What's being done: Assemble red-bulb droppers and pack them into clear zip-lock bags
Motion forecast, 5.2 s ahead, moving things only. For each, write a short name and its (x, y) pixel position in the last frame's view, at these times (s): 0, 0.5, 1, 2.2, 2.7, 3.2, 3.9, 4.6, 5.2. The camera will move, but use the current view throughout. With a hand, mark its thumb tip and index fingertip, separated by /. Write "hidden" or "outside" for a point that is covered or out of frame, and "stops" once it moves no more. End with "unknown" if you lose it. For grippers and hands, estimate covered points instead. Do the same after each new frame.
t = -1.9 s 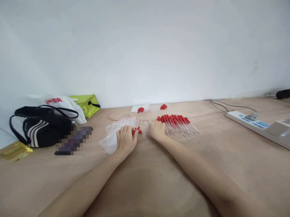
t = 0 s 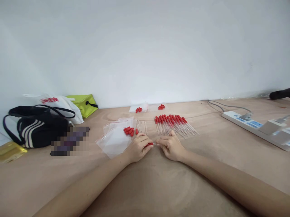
red rubber bulb: (150, 144) (148, 140) (160, 119) hidden hidden hidden hidden hidden hidden
red rubber bulb: hidden hidden (133, 132) (146, 137) (149, 143) (149, 141) (149, 145) (170, 114) (168, 114)
clear glass dropper tube: hidden hidden hidden (155, 128) (160, 137) (157, 140) (156, 145) (174, 121) hidden
left hand: (152, 145)/(153, 146) (149, 141)/(150, 138) (138, 135)/(135, 133) (142, 139)/(143, 139) (150, 143)/(151, 143) (150, 141)/(151, 143) (152, 146)/(152, 147) (137, 134)/(134, 130) (136, 134)/(136, 131)
right hand: (159, 144)/(158, 148) (157, 141)/(156, 142) (160, 120)/(161, 120) (156, 129)/(155, 129) (165, 139)/(160, 138) (162, 142)/(156, 142) (159, 145)/(157, 148) (172, 119)/(171, 120) (145, 128)/(147, 128)

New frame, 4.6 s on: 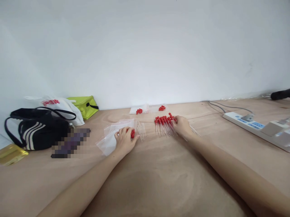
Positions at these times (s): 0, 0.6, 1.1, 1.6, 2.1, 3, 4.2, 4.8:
red rubber bulb: hidden (135, 133) (134, 131) (148, 141) (149, 141) (150, 145) (152, 120) (152, 120)
clear glass dropper tube: hidden hidden (147, 127) (163, 138) (158, 141) (157, 144) hidden hidden
left hand: (138, 135)/(135, 131) (137, 135)/(137, 132) (134, 132)/(135, 132) (150, 142)/(151, 142) (152, 141)/(152, 143) (153, 145)/(153, 147) (137, 134)/(138, 129) (136, 132)/(138, 130)
right hand: (173, 120)/(172, 121) (147, 129)/(148, 129) (151, 132)/(150, 131) (169, 141)/(166, 143) (164, 142)/(161, 144) (166, 145)/(163, 147) (153, 124)/(153, 122) (148, 126)/(149, 125)

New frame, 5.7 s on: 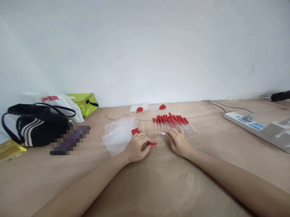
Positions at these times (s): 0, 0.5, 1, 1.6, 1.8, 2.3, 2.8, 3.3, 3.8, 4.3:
red rubber bulb: (152, 143) (152, 140) (152, 143) (151, 146) (152, 146) (152, 121) (154, 120) hidden hidden hidden
clear glass dropper tube: (166, 134) (160, 139) (159, 143) (158, 145) (158, 146) (158, 126) hidden hidden hidden hidden
red rubber bulb: hidden hidden hidden hidden hidden hidden (137, 132) (140, 134) (145, 134) (149, 139)
clear glass dropper tube: hidden hidden hidden hidden hidden hidden hidden hidden (163, 132) (157, 139)
left hand: (150, 145)/(152, 145) (153, 140)/(153, 141) (153, 143)/(155, 144) (155, 147)/(155, 148) (156, 147)/(155, 148) (146, 134)/(143, 127) (140, 136)/(137, 135) (138, 135)/(139, 135) (142, 136)/(147, 134) (149, 140)/(150, 141)
right hand: (170, 137)/(164, 135) (165, 141)/(162, 141) (164, 143)/(160, 144) (161, 145)/(158, 148) (159, 145)/(158, 149) (158, 127)/(157, 130) (156, 121)/(157, 121) (149, 128)/(150, 130) (167, 134)/(163, 134) (161, 140)/(158, 141)

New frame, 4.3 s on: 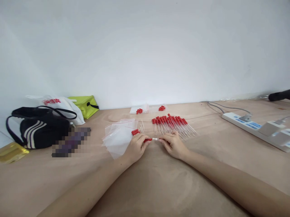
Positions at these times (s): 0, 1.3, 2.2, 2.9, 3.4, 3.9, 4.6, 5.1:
red rubber bulb: (148, 140) (150, 142) (151, 122) (148, 125) (145, 126) stops
clear glass dropper tube: (157, 139) (157, 143) hidden hidden (150, 134) stops
red rubber bulb: hidden hidden (136, 132) (137, 132) (135, 129) (148, 138) (149, 143) (149, 144)
clear glass dropper tube: hidden hidden hidden (144, 122) (153, 120) (156, 136) (155, 141) (155, 143)
left hand: (149, 141)/(150, 141) (153, 143)/(153, 145) (138, 133)/(140, 133) (139, 133)/(140, 135) (136, 131)/(136, 129) (148, 140)/(150, 138) (150, 143)/(151, 145) (152, 145)/(152, 146)
right hand: (161, 141)/(158, 142) (156, 143)/(154, 146) (152, 124)/(152, 124) (147, 123)/(148, 123) (156, 122)/(154, 121) (161, 138)/(157, 137) (163, 142)/(158, 144) (158, 143)/(157, 147)

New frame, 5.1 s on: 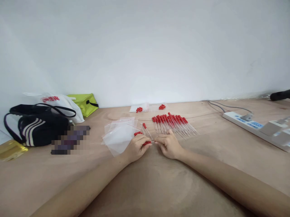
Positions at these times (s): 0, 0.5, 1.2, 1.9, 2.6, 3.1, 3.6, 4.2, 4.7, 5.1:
red rubber bulb: (148, 143) (147, 129) (145, 127) stops
clear glass dropper tube: (154, 142) (154, 134) hidden hidden (152, 132) (152, 132) (152, 132) (152, 132) (152, 132) hidden
red rubber bulb: hidden hidden (136, 135) (136, 135) (136, 133) (147, 136) (147, 136) (148, 140) (148, 144) (149, 132)
clear glass dropper tube: hidden hidden hidden hidden (152, 121) (154, 136) (155, 136) (154, 139) (154, 143) (156, 134)
left hand: (151, 144)/(151, 145) (143, 133)/(143, 130) (140, 136)/(139, 136) (139, 135)/(139, 136) (139, 133)/(139, 134) (146, 137)/(150, 136) (147, 137)/(150, 137) (149, 140)/(150, 143) (151, 144)/(152, 146) (145, 135)/(145, 131)
right hand: (157, 142)/(156, 146) (155, 134)/(156, 137) (148, 123)/(149, 124) (146, 125)/(146, 128) (154, 122)/(156, 122) (162, 139)/(155, 137) (160, 138)/(156, 138) (163, 141)/(158, 142) (158, 143)/(155, 146) (157, 134)/(158, 136)

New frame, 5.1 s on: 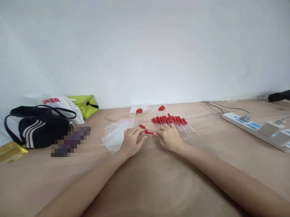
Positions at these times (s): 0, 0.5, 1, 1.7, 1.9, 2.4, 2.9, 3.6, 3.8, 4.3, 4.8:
red rubber bulb: (142, 126) (142, 126) (142, 126) (145, 123) (146, 123) (148, 121) stops
red rubber bulb: (145, 130) (145, 130) (146, 127) (144, 128) (146, 127) (151, 125) stops
red rubber bulb: (149, 133) (147, 124) (148, 124) (148, 122) (148, 123) (151, 122) hidden hidden hidden hidden hidden
clear glass dropper tube: (156, 134) (151, 127) hidden hidden hidden hidden hidden hidden hidden hidden hidden
red rubber bulb: hidden (138, 133) (137, 132) (137, 132) (136, 132) (136, 130) (145, 138) (148, 142) (149, 144) (148, 141) (154, 123)
clear glass dropper tube: hidden (143, 135) (143, 135) (141, 136) (141, 136) (153, 123) (155, 138) (154, 141) (155, 142) (154, 141) (157, 127)
left hand: (145, 136)/(145, 132) (136, 136)/(137, 136) (136, 134)/(137, 135) (137, 134)/(138, 134) (135, 134)/(137, 134) (134, 132)/(138, 128) (147, 139)/(148, 139) (150, 142)/(151, 145) (151, 144)/(152, 146) (150, 141)/(152, 143) (141, 136)/(134, 131)
right hand: (157, 134)/(158, 137) (153, 125)/(154, 128) (149, 128)/(152, 129) (143, 130)/(147, 130) (144, 132)/(145, 132) (154, 126)/(156, 128) (161, 140)/(158, 141) (165, 144)/(160, 143) (163, 144)/(161, 146) (156, 142)/(155, 145) (156, 125)/(157, 124)

